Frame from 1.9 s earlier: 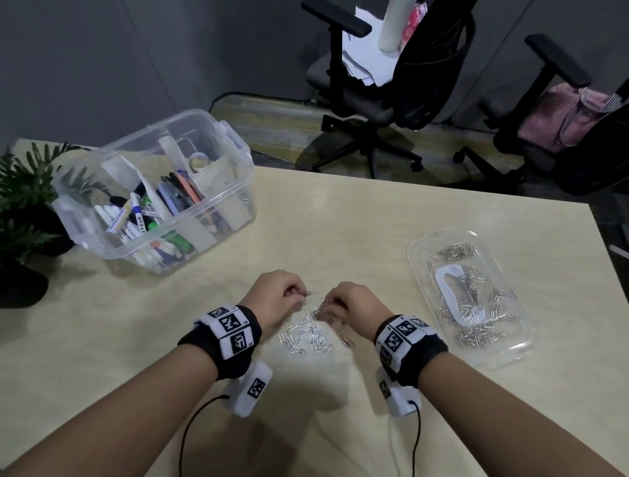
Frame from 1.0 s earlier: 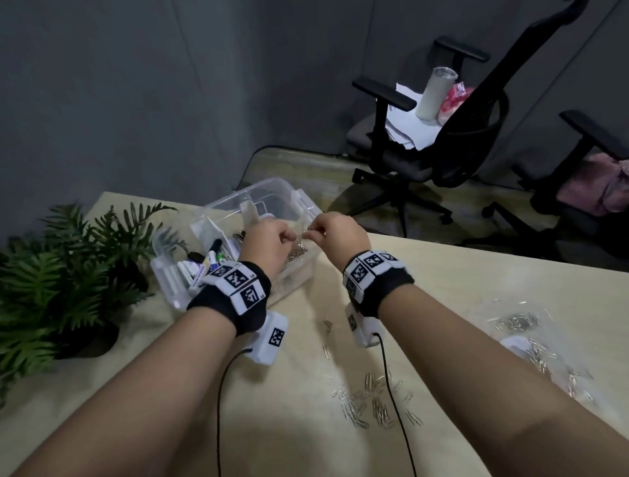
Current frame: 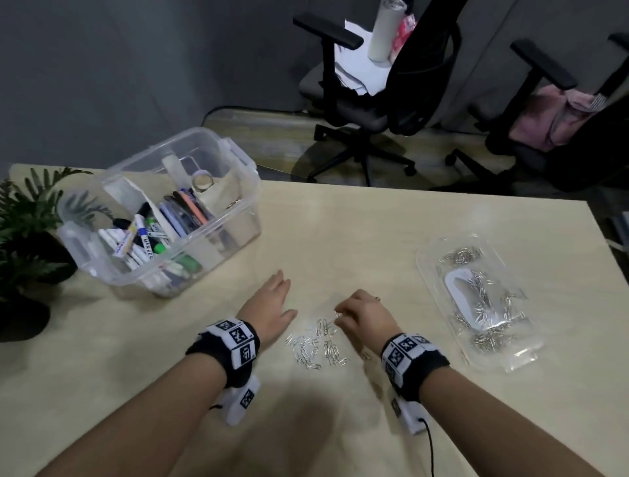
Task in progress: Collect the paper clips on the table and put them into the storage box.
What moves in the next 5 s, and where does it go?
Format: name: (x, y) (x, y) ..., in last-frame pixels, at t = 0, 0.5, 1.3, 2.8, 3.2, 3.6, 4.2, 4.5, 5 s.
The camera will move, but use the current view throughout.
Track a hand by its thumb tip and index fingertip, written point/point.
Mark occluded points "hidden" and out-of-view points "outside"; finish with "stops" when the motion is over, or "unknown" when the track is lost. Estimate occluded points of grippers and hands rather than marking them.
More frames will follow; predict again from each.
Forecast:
bunch of silver paper clips: hidden hidden hidden (315, 313) (289, 262) (209, 191) (231, 202) hidden hidden
bunch of silver paper clips: hidden hidden hidden (332, 324) (313, 249) (226, 183) hidden hidden hidden
left hand: (297, 308)/(288, 274) (307, 360)/(283, 292) (313, 352)/(310, 320) (309, 315)/(309, 314) (281, 267)/(283, 264) (212, 194)/(208, 192) (232, 189)/(233, 188) (227, 183)/(232, 181) (249, 308)/(223, 278)
right hand: (335, 319)/(336, 312) (354, 372)/(358, 316) (345, 346)/(345, 318) (336, 325)/(342, 328) (306, 247)/(314, 252) (221, 178)/(226, 178) (263, 184)/(265, 176) (277, 232)/(281, 219) (279, 289)/(284, 253)

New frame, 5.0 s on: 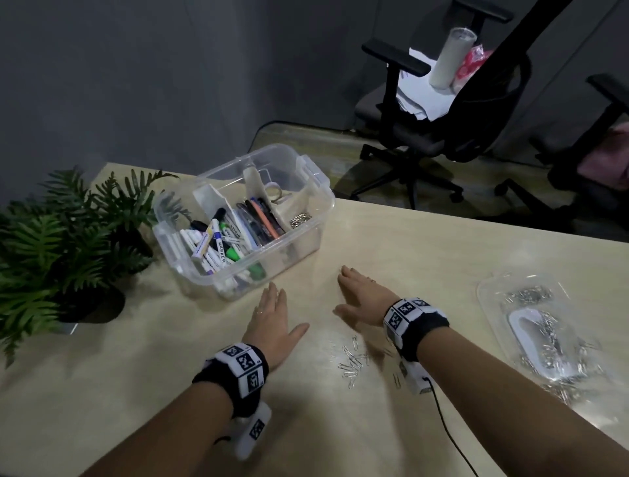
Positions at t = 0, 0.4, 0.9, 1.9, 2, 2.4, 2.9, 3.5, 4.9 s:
bunch of silver paper clips: hidden hidden hidden (368, 348) (361, 347) (350, 356) (358, 369) (358, 367) (362, 352)
bunch of silver paper clips: hidden hidden hidden (406, 362) (407, 364) (405, 363) (391, 370) (388, 364) (385, 343)
left hand: (307, 321)/(282, 287) (348, 368)/(351, 331) (357, 391)/(355, 341) (359, 348)/(362, 350) (351, 345)/(355, 345) (345, 371)/(350, 350) (352, 369)/(357, 367) (350, 367)/(354, 367) (360, 343)/(359, 342)
right hand: (335, 305)/(341, 270) (374, 379)/(362, 342) (400, 397)/(408, 347) (416, 360)/(419, 358) (424, 363)/(413, 356) (411, 372)/(404, 358) (404, 369)/(399, 377) (403, 360)/(389, 350) (387, 349)/(391, 349)

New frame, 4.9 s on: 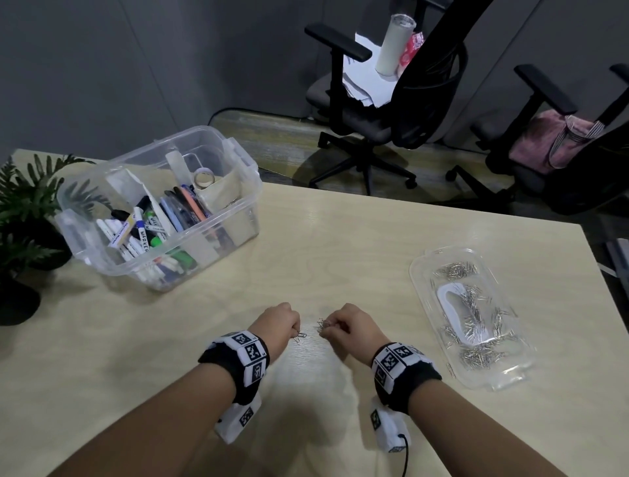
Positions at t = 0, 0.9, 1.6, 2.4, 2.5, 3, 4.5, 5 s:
bunch of silver paper clips: (300, 335) (209, 197) hidden hidden hidden hidden hidden hidden
bunch of silver paper clips: (320, 325) (228, 182) hidden hidden hidden hidden hidden hidden
bunch of silver paper clips: hidden hidden (283, 331) (292, 334) (292, 334) (304, 334) (212, 195) hidden
bunch of silver paper clips: hidden hidden (318, 328) (318, 332) (317, 332) (321, 334) (229, 186) hidden
left hand: (298, 326)/(298, 325) (205, 190)/(204, 194) (251, 202)/(252, 189) (287, 334)/(282, 335) (287, 331)/(282, 334) (302, 336)/(297, 328) (210, 186)/(208, 190) (242, 182)/(241, 180)
right hand: (322, 330)/(327, 330) (234, 182)/(239, 184) (302, 260)/(306, 250) (320, 330)/(324, 331) (321, 330)/(323, 332) (324, 332)/(327, 333) (239, 182)/(240, 186) (340, 248)/(353, 226)

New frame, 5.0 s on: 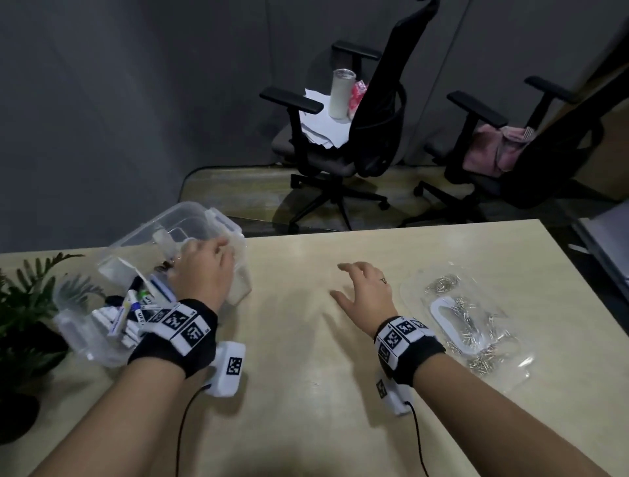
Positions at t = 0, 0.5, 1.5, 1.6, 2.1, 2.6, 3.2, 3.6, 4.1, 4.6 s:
clear plastic lid: (468, 327) (467, 326) (317, 375) (304, 383) stops
bunch of silver paper clips: hidden hidden (272, 354) (272, 354) (262, 359) (264, 356) (268, 334) (225, 262) (209, 267) hidden
bunch of silver paper clips: hidden hidden hidden hidden (300, 375) (294, 372) (296, 372) (306, 337) (256, 260) (225, 253)
left hand: (228, 248)/(226, 245) (418, 290)/(406, 286) (289, 395)/(280, 396) (272, 404)/(265, 403) (261, 375)/(264, 342) (267, 363)/(264, 360) (274, 336)/(272, 333) (233, 263)/(230, 259) (210, 240)/(212, 250) (230, 295)/(234, 303)
right hand: (330, 289)/(338, 265) (452, 316)/(476, 292) (316, 365)/(314, 326) (302, 373)/(302, 332) (312, 390)/(310, 357) (303, 369)/(302, 368) (301, 368)/(299, 368) (306, 337)/(304, 340) (262, 262)/(260, 266) (226, 253)/(226, 252)

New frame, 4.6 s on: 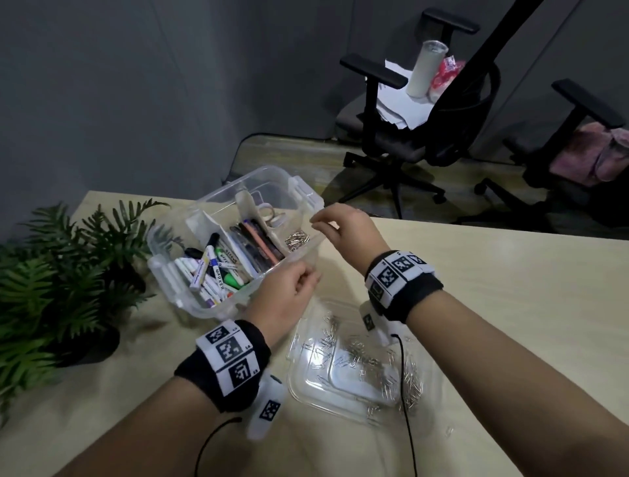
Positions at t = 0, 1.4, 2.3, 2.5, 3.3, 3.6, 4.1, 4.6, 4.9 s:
bunch of silver paper clips: hidden hidden hidden hidden hidden hidden (387, 340) (377, 349) (376, 347)
left hand: (317, 269)/(318, 278) (368, 368)/(368, 337) (346, 344)/(344, 326) (349, 347)/(345, 330) (360, 359)/(356, 342) (361, 355)/(360, 341) (360, 351)/(359, 348) stops
right hand: (313, 225)/(312, 224) (382, 342)/(379, 312) (398, 333)/(393, 331) (400, 331)/(394, 324) (389, 345)/(387, 334) (388, 338)/(389, 339) (391, 333)/(391, 337) (381, 342)/(377, 343) (387, 343)/(380, 338)

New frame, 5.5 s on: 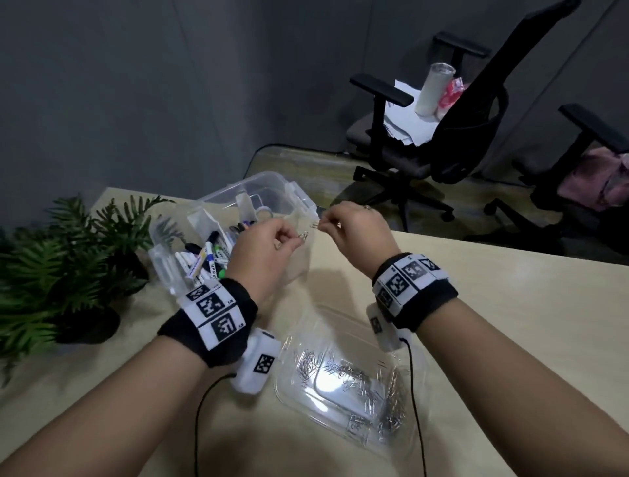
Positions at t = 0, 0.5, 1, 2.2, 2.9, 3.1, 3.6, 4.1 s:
bunch of silver paper clips: (314, 225) (303, 218) hidden hidden hidden hidden hidden hidden
bunch of silver paper clips: hidden hidden hidden (350, 362) (288, 219) (291, 226) hidden hidden
bunch of silver paper clips: hidden hidden hidden (363, 368) (300, 221) (299, 223) hidden hidden
left hand: (302, 239)/(298, 242) (296, 230)/(298, 234) (350, 365)/(352, 340) (348, 355)/(349, 353) (285, 224)/(283, 225) (290, 223)/(289, 223) (308, 231)/(307, 218) (313, 369)/(312, 342)
right hand: (322, 225)/(322, 229) (306, 219)/(303, 218) (360, 381)/(363, 355) (362, 367)/(366, 367) (304, 222)/(310, 225) (301, 223)/(306, 224) (340, 241)/(341, 236) (362, 329)/(357, 322)

